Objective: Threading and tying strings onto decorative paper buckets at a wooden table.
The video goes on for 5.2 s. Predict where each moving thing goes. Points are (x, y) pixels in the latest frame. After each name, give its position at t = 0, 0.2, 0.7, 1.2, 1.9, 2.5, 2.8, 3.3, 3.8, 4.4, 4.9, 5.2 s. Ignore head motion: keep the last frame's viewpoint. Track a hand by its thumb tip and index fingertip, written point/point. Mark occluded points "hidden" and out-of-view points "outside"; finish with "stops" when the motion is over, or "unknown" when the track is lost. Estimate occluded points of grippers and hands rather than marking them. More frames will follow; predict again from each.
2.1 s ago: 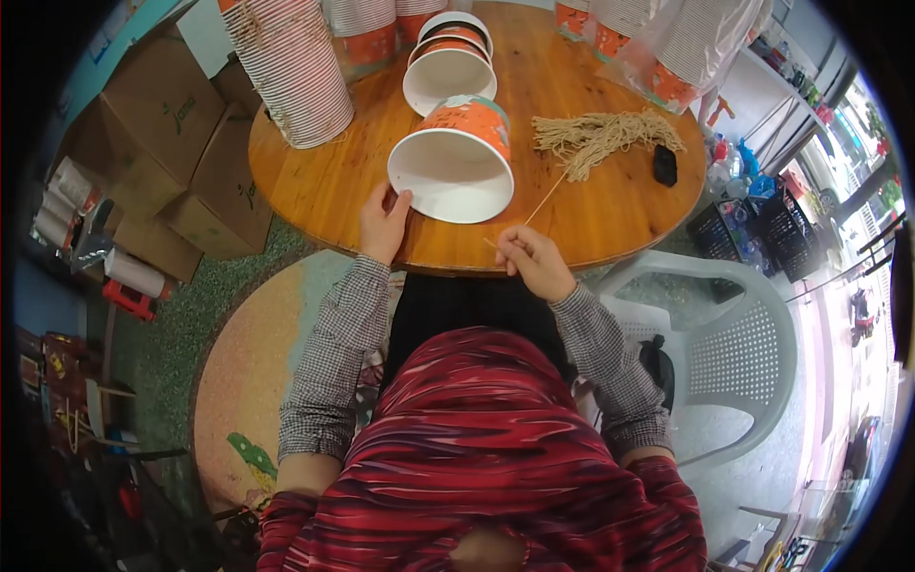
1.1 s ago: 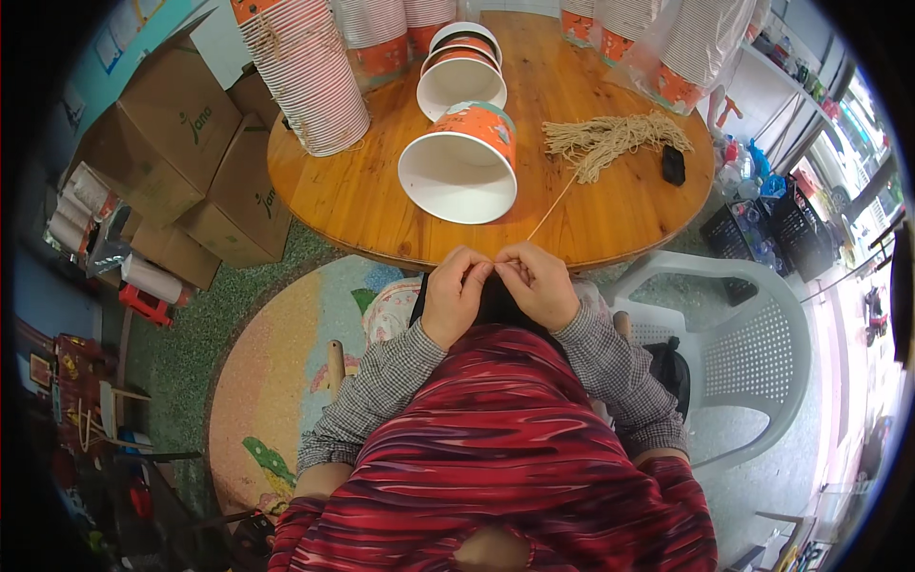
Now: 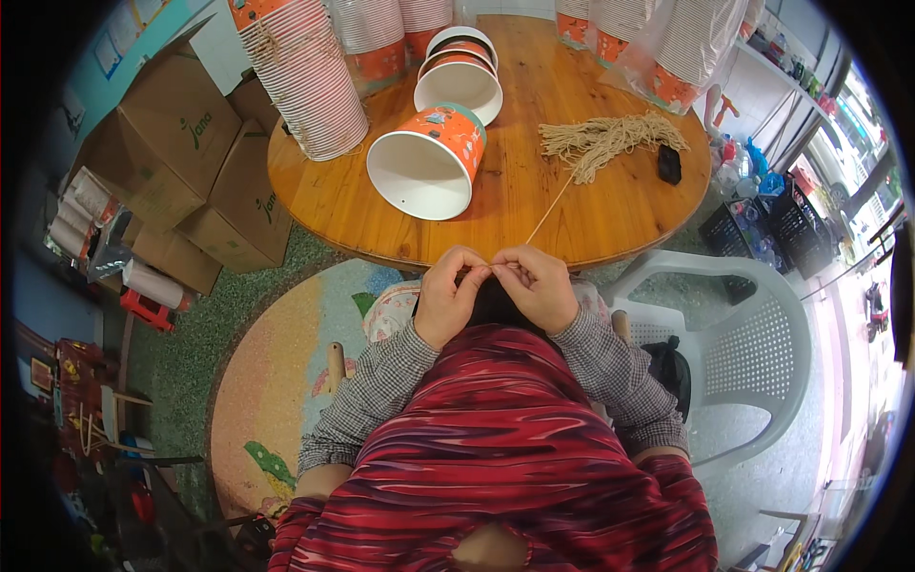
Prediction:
orange Halloween paper bucket: (427, 162) (427, 162) (427, 162) (427, 162) (493, 167) (491, 208) (489, 209) (490, 210) (485, 216) (483, 217) (469, 219) (443, 233)
piece of tan twine: (542, 223) (543, 222) (545, 222) (553, 222) (572, 187) (541, 195) (538, 205) (538, 209) (537, 208) (545, 205) (537, 216) (532, 236)
left hand: (484, 267)/(481, 268) (482, 262)/(482, 266) (477, 263)/(473, 267) (480, 262)/(477, 259) (482, 209)/(478, 194) (474, 270)/(474, 242) (470, 267)/(460, 228) (478, 275)/(469, 236) (446, 256)/(460, 243) (462, 266)/(465, 247) (453, 255)/(456, 247) (468, 267)/(472, 258)
right hand: (501, 267)/(502, 260) (500, 266)/(502, 259) (500, 267)/(505, 262) (508, 264)/(511, 258) (549, 204)/(550, 202) (494, 234)/(496, 231) (482, 257)/(488, 249) (479, 261)/(487, 255) (483, 258)/(483, 248) (487, 262)/(481, 248) (485, 275)/(493, 232) (483, 280)/(487, 260)

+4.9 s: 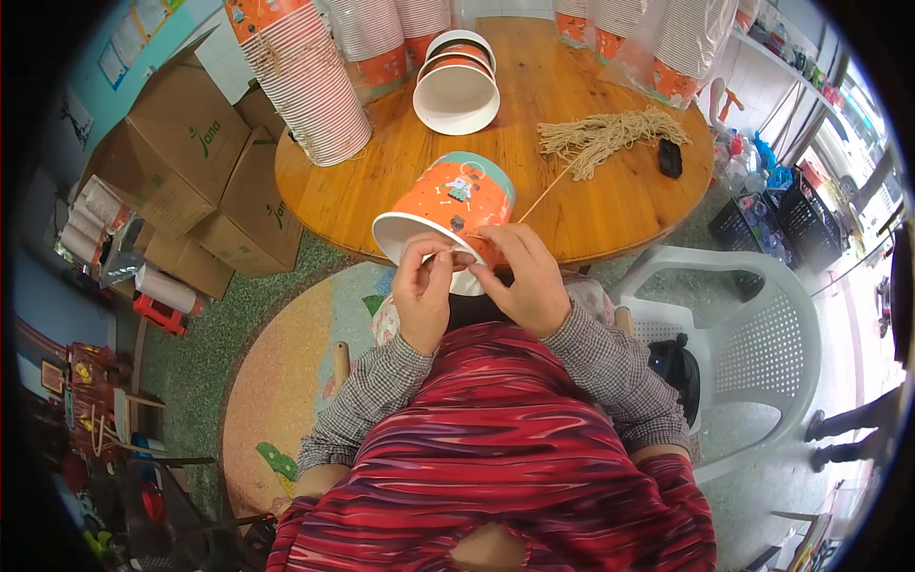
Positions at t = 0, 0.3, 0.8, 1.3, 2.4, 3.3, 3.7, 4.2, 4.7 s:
orange Halloween paper bucket: (448, 212) (425, 223) (432, 211) (433, 212) (431, 209) (446, 213) (461, 214) stops
piece of tan twine: (529, 212) (526, 231) (540, 225) (546, 223) (545, 221) (550, 216) (539, 245) (517, 251) (526, 263)
left hand: (448, 251)/(451, 244) (462, 263)/(466, 254) (473, 239)/(460, 190) (445, 222)/(440, 191) (484, 247)/(486, 228) (499, 242)/(503, 229) (502, 239)/(511, 241) (494, 232)/(505, 233) (490, 227)/(493, 232)
right hand: (480, 270)/(486, 228) (479, 277)/(483, 256) (496, 256)/(497, 232) (494, 252)/(494, 228) (501, 241)/(495, 230) (505, 248)/(511, 224) (546, 220)/(544, 210) (519, 248)/(512, 234) (538, 246)/(536, 236)

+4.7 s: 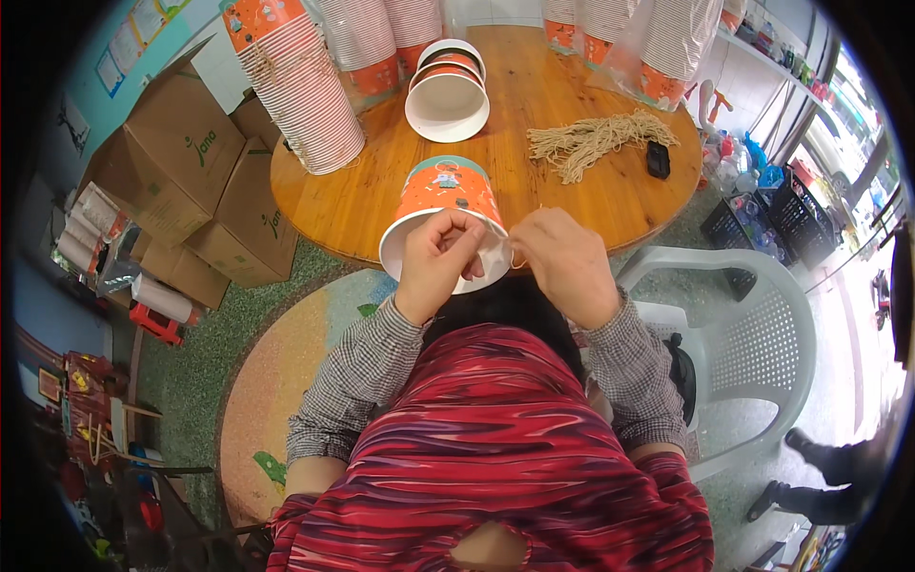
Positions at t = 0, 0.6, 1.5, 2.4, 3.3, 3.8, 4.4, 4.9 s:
piece of tan twine: (515, 263) (506, 293) (509, 291) (505, 287) (499, 281) (501, 280) (486, 249) (478, 252)
left hand: (479, 230)/(483, 234) (482, 224)/(491, 228) (483, 228)/(492, 222) (482, 242)/(486, 232) (479, 234)/(492, 234) (485, 237)/(493, 233) (466, 223)/(468, 224) (456, 221)/(462, 222)
right hand: (526, 247)/(524, 236) (516, 251)/(508, 241) (501, 234)/(500, 228) (499, 244)/(499, 242) (498, 244)/(497, 229) (505, 241)/(503, 230) (501, 245)/(496, 248) (490, 253)/(487, 254)

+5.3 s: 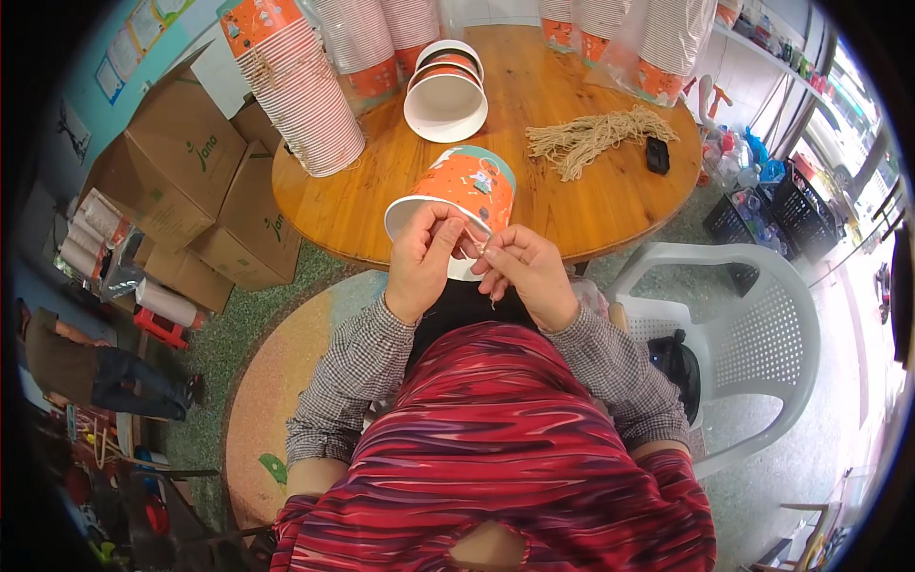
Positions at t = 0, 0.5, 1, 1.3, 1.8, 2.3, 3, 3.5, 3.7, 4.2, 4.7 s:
orange Halloween paper bucket: (453, 204) (461, 210) (474, 210) (474, 210) (465, 210) (457, 206) (455, 222) (421, 223) (435, 244) (537, 164) (416, 304)
piece of tan twine: (480, 249) (493, 265) (516, 266) (516, 265) (506, 257) (484, 256) (479, 200) (442, 166) (420, 149) (424, 90) (401, 138)
left hand: (459, 220)/(466, 220) (485, 262)/(488, 258) (504, 267)/(511, 266) (503, 266)/(506, 263) (489, 256)/(483, 257) (475, 253)/(476, 222) (462, 173)/(474, 161) (439, 175)/(439, 170) (425, 160)/(427, 159) (419, 170)/(413, 149) (404, 176)/(432, 169)
right hand: (493, 249)/(489, 249) (508, 261)/(509, 258) (530, 267)/(528, 263) (533, 268)/(532, 266) (530, 268)/(526, 270) (492, 243)/(493, 232) (459, 136)/(459, 124) (423, 133)/(422, 118) (405, 100)/(407, 90) (393, 32)/(389, 35) (389, 91)/(388, 85)

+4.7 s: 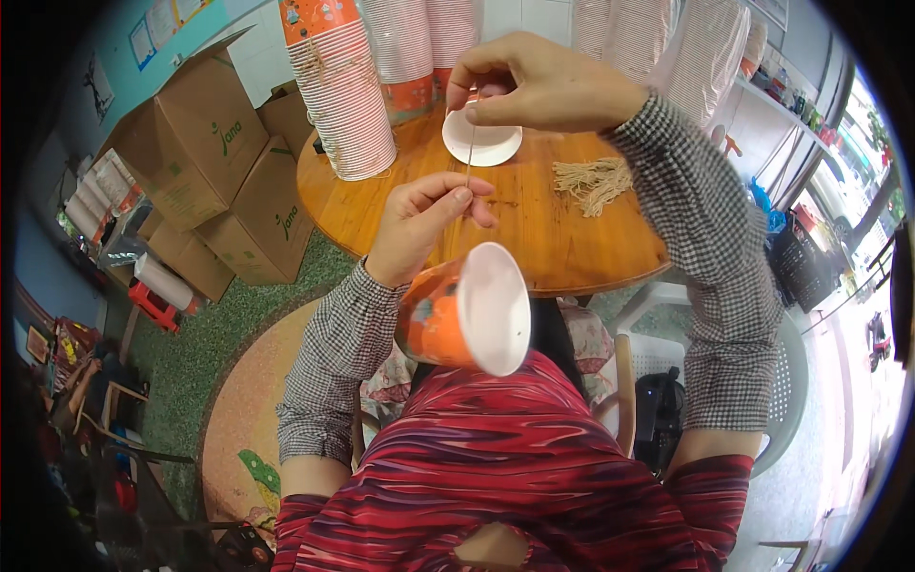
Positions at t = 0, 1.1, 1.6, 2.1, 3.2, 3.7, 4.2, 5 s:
orange Halloween paper bucket: (463, 310) (482, 240) (545, 186) (487, 208) (496, 209) (499, 205) (509, 204) (520, 207)
piece of tan twine: (470, 154) (489, 90) (555, 41) (582, 225) (573, 258) (595, 251) (573, 279) (498, 270)
left hand: (465, 190)/(488, 188) (476, 143)/(488, 155) (496, 137)/(509, 137) (491, 241)/(502, 217) (499, 242)/(507, 236) (512, 250)/(513, 228) (525, 241)/(516, 228) (480, 224)/(484, 210)
right hand: (474, 109)/(469, 103) (513, 27)/(525, 23) outside (662, 229)/(665, 220) (641, 285)/(639, 260) (657, 255)/(665, 243) (631, 245)/(633, 234) (512, 234)/(529, 237)

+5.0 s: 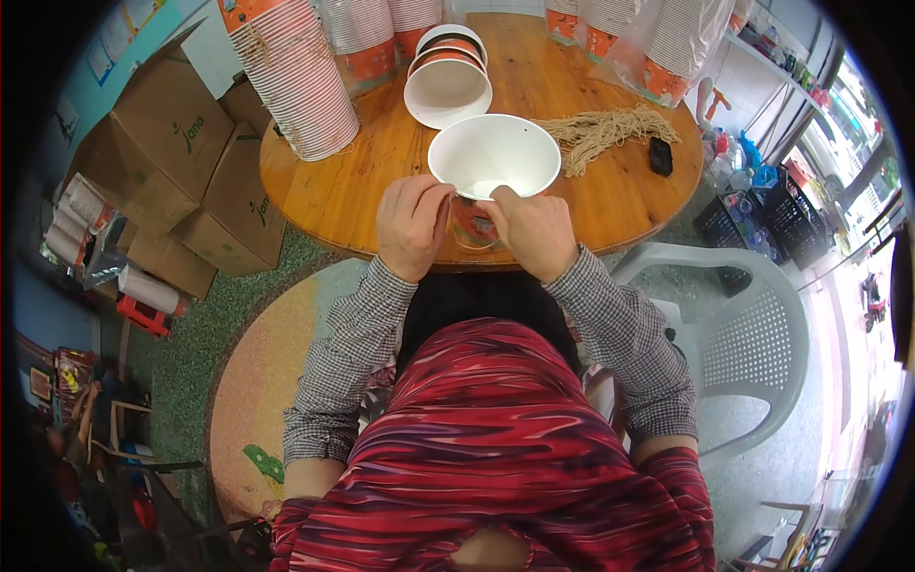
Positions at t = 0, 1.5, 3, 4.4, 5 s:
orange Halloween paper bucket: (492, 174) (493, 171) (503, 180) (509, 183) (517, 184)
piece of tan twine: (472, 247) (458, 266) (427, 98) (478, 93) (485, 97)
left hand: (448, 197)/(449, 182) (421, 199)/(448, 206) (465, 184)/(467, 175) (467, 195)/(475, 186) (468, 192)/(475, 194)
right hand: (484, 205)/(504, 207) (484, 200)/(501, 204) outside/(378, 9) outside outside

